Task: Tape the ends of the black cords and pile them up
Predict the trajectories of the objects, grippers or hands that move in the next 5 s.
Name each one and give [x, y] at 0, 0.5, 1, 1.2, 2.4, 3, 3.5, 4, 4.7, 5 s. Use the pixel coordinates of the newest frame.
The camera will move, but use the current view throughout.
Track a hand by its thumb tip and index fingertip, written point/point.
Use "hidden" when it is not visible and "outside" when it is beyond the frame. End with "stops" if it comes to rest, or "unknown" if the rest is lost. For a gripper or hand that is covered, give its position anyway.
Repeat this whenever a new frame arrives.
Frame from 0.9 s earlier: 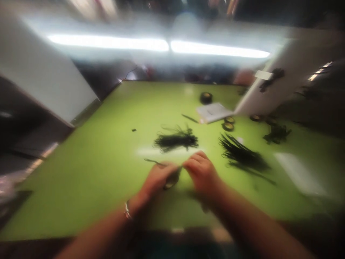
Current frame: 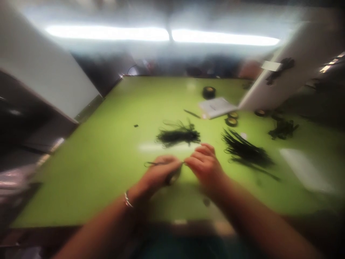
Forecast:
black cord loop: [166, 163] [177, 160] [184, 161] [183, 162] [180, 165] [174, 161] [173, 160] [177, 159] [180, 163] [178, 165]
black tape roll: [172, 176] [183, 161] [183, 164] [184, 170] [184, 175] [179, 173] [176, 172] hidden hidden hidden
left hand: [182, 161]/[179, 169] [187, 165]/[186, 158] [182, 162]/[183, 151] [186, 165]/[187, 157] [184, 169]/[190, 173] [189, 163]/[190, 165] [182, 158]/[185, 169] [181, 158]/[182, 168] [181, 162]/[180, 168] [185, 165]/[182, 167]

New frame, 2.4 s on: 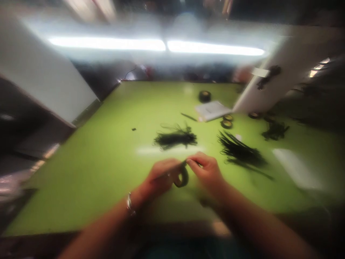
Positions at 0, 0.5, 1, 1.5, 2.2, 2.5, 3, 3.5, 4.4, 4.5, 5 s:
black cord loop: [177, 167] [171, 163] [170, 162] [174, 161] [177, 165] [175, 167] [178, 162] [176, 164] [168, 167] [173, 168] [183, 162]
black tape roll: [181, 177] [176, 174] [173, 174] hidden hidden hidden [178, 165] [172, 174] stops
left hand: [181, 170]/[186, 175] [185, 165]/[186, 167] [179, 160]/[182, 171] [178, 160]/[179, 169] [178, 164]/[177, 170] [182, 167]/[179, 169] [180, 168]/[181, 167] [180, 162]/[177, 170] [180, 164]/[175, 172] [182, 166]/[178, 172] [179, 161]/[179, 170]
right hand: [188, 160]/[185, 165] [185, 162]/[182, 165] [185, 163]/[181, 164] [183, 166]/[179, 165] [183, 167]/[181, 167] [184, 166]/[185, 172] [190, 160]/[189, 166] [184, 164]/[183, 171] [183, 171]/[182, 173] [185, 170]/[186, 175] [191, 162]/[186, 162]

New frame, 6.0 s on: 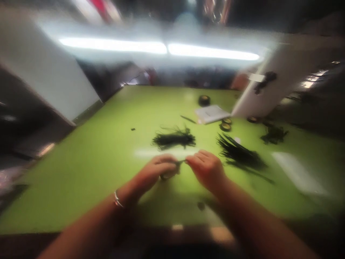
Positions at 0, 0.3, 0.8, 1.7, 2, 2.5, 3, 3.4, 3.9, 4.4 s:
black cord loop: [182, 161] [181, 162] [182, 162] [183, 163] [183, 162] [182, 166] [183, 162] [180, 168] [183, 163] [181, 167]
black tape roll: [169, 172] [171, 169] [175, 165] [171, 164] [168, 174] [169, 163] [169, 167] [169, 171] [169, 175] [169, 165]
right hand: [187, 161]/[188, 165] [183, 163]/[182, 164] [185, 161]/[189, 168] [185, 163]/[186, 169] [189, 161]/[185, 162] [182, 167]/[184, 174] [187, 162]/[187, 165] [182, 168]/[185, 177] [189, 164]/[184, 162] [183, 169]/[183, 177]

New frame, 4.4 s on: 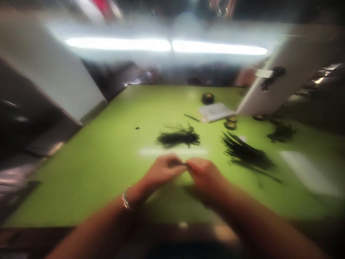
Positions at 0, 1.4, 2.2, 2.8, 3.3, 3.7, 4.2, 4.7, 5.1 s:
black cord loop: [186, 165] [263, 190] hidden hidden hidden hidden hidden hidden hidden
black tape roll: [174, 163] hidden [176, 175] [176, 167] [176, 161] [179, 160] [176, 161] [174, 162] [174, 163]
black cord loop: hidden hidden [190, 126] [186, 115] [181, 152] [188, 149] [183, 147] [171, 153] [170, 153]
right hand: [188, 167]/[188, 175] [272, 202]/[256, 206] [191, 128]/[189, 131] [193, 125]/[191, 127] [183, 160]/[185, 163] [185, 154]/[190, 161] [191, 148]/[187, 154] [185, 159]/[183, 162] [185, 159]/[184, 166]

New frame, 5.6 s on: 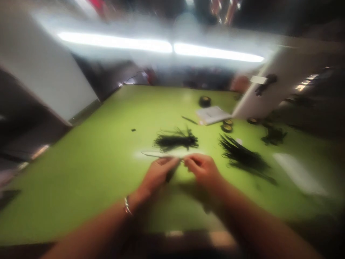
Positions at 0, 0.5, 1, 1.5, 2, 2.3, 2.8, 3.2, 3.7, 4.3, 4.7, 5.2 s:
black cord loop: [168, 157] [169, 157] [169, 157] [168, 157] [171, 156] [172, 157] [171, 158] [169, 160] [165, 160] [166, 163] [164, 162] [169, 165]
left hand: [181, 158]/[180, 163] [181, 158]/[180, 166] [178, 156]/[174, 168] [181, 158]/[177, 172] [179, 157]/[175, 171] [184, 158]/[178, 171] [187, 163]/[183, 168] [185, 164]/[180, 174] [181, 159]/[180, 167] [182, 160]/[179, 170] [181, 161]/[179, 167] [183, 162]/[182, 164]
right hand: [187, 158]/[184, 163] [185, 161]/[181, 162] [184, 166]/[177, 168] [182, 163]/[179, 163] [184, 167]/[177, 167] [184, 160]/[179, 161] [188, 162]/[184, 166] [189, 162]/[184, 167] [185, 159]/[182, 162] [188, 163]/[181, 165] [187, 162]/[181, 159] [186, 164]/[188, 172]

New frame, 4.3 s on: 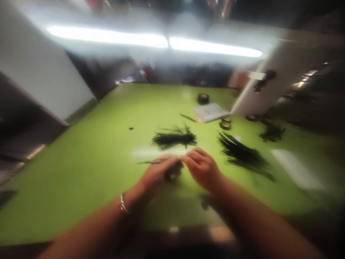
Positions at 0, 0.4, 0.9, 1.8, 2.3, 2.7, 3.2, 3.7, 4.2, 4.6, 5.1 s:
black cord loop: [163, 161] [161, 160] [166, 163] [168, 162] [167, 162] [167, 162] [167, 162] [169, 162] [167, 160] [169, 165] [174, 158]
left hand: [179, 157]/[176, 168] [178, 159]/[177, 165] [180, 160]/[180, 162] [178, 163]/[179, 165] [178, 159]/[176, 166] [179, 160]/[178, 166] [178, 161]/[175, 166] [179, 165]/[180, 164] [178, 157]/[177, 164] [178, 164]/[179, 166] [175, 157]/[177, 166]
right hand: [185, 161]/[178, 163] [184, 160]/[178, 157] [183, 162]/[186, 170] [187, 157]/[185, 161] [185, 158]/[182, 159] [186, 160]/[183, 164] [183, 162]/[180, 161] [190, 158]/[185, 163] [189, 156]/[183, 156] [184, 164]/[183, 169] [191, 157]/[183, 156]

